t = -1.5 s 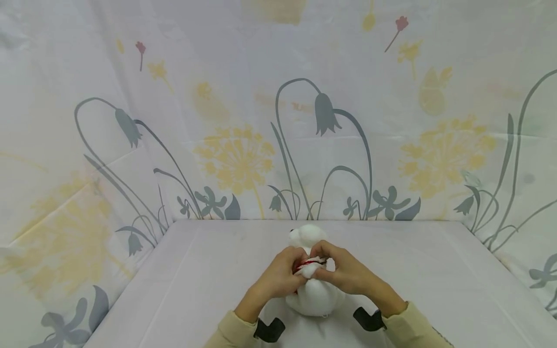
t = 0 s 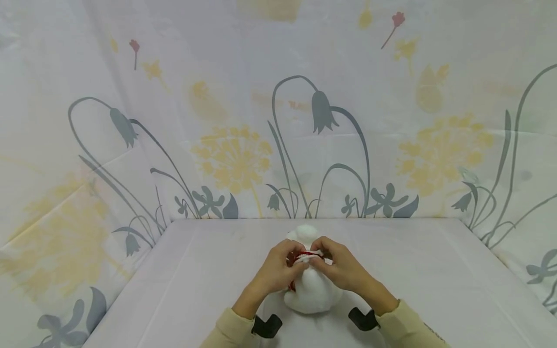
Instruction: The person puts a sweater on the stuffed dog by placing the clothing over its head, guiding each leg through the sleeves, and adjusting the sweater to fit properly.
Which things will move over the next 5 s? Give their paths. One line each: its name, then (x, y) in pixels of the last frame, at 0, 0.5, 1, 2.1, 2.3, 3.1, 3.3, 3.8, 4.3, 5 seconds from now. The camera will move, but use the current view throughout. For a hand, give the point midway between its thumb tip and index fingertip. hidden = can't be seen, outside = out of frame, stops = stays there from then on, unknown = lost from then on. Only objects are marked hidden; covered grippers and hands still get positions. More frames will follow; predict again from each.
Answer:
red and white striped sweater: (308, 255) (306, 254) (314, 257) (314, 262) (314, 264) (313, 261) (312, 260) (313, 263) (317, 272) (319, 272)
left hand: (310, 259) (306, 255) (308, 256) (308, 270) (305, 275) (314, 261) (314, 260) (311, 261) (310, 265) (313, 253)
right hand: (312, 256) (312, 255) (317, 251) (320, 254) (321, 252) (319, 256) (318, 255) (320, 255) (326, 246) (314, 253)

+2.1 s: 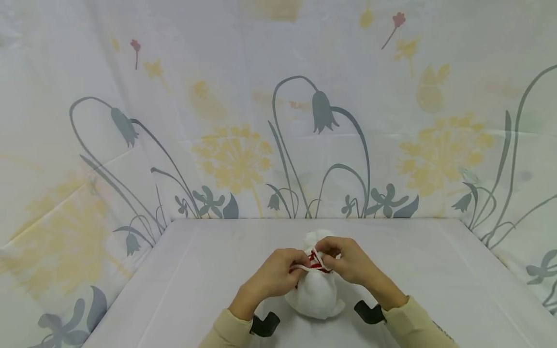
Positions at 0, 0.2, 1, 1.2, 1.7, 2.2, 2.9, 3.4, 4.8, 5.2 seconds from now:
white stuffed dog: (316, 276) (315, 277) (315, 277) (314, 277) (315, 277) (318, 278) (313, 280) (309, 276) (304, 252) (303, 252)
red and white striped sweater: (314, 262) (314, 264) (313, 261) (312, 260) (313, 263) (317, 271) (319, 272) (312, 262) (304, 247) (303, 244)
left hand: (308, 270) (305, 275) (314, 260) (314, 260) (311, 261) (310, 265) (313, 253) (301, 249) (294, 253) (297, 255)

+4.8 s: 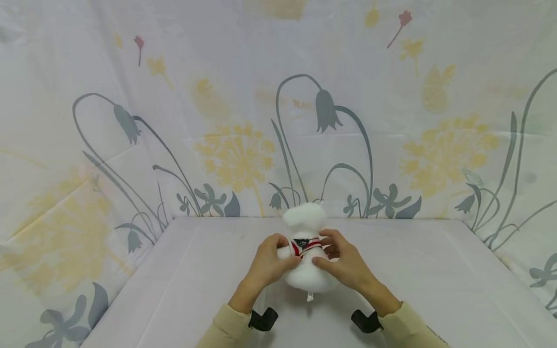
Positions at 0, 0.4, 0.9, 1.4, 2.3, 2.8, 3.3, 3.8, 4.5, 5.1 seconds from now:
left hand: (296, 252) (298, 254) (290, 250) (294, 259) (297, 266) (301, 260) (309, 259) (308, 258) stops
right hand: (317, 246) (312, 251) (309, 257) (306, 258) (304, 261) (315, 251) (309, 259) (318, 248) (319, 251) (323, 249)

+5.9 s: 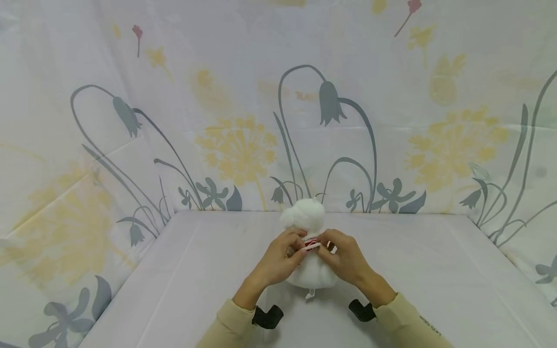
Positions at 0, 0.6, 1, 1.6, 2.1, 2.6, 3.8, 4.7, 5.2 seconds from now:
red and white striped sweater: (312, 244) (307, 242) (307, 249) (310, 248) (312, 246) (312, 252) (310, 258) stops
left hand: (306, 252) (299, 249) (295, 248) (308, 258) (308, 254) (309, 256) (299, 269) (305, 242) (303, 241)
right hand: (322, 244) (320, 249) (321, 250) (320, 256) (323, 250) (322, 259) (333, 275) (322, 242) (323, 238)

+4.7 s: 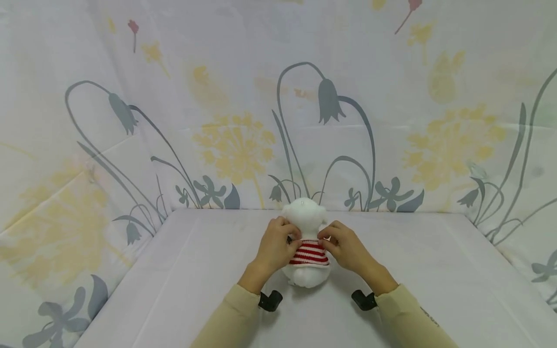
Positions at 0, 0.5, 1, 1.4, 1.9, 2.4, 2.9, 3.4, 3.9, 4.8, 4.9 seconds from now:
white stuffed dog: (307, 243) (310, 243) (308, 257) (307, 256) (308, 258) (306, 257) (306, 256) (308, 253) (309, 248) (317, 246) (319, 247)
red and white striped sweater: (309, 253) (311, 255) (308, 260) (307, 260) (309, 267) (307, 266) (307, 266) (313, 261) (319, 255) (333, 249) (336, 250)
left hand: (303, 241) (301, 240) (299, 240) (301, 258) (303, 282) (295, 257) (299, 229) (296, 232) (291, 228) (305, 237) (306, 238)
right hand: (320, 240) (322, 237) (320, 240) (323, 264) (329, 288) (323, 280) (309, 294) (333, 277) (340, 262) (334, 252) (337, 251)

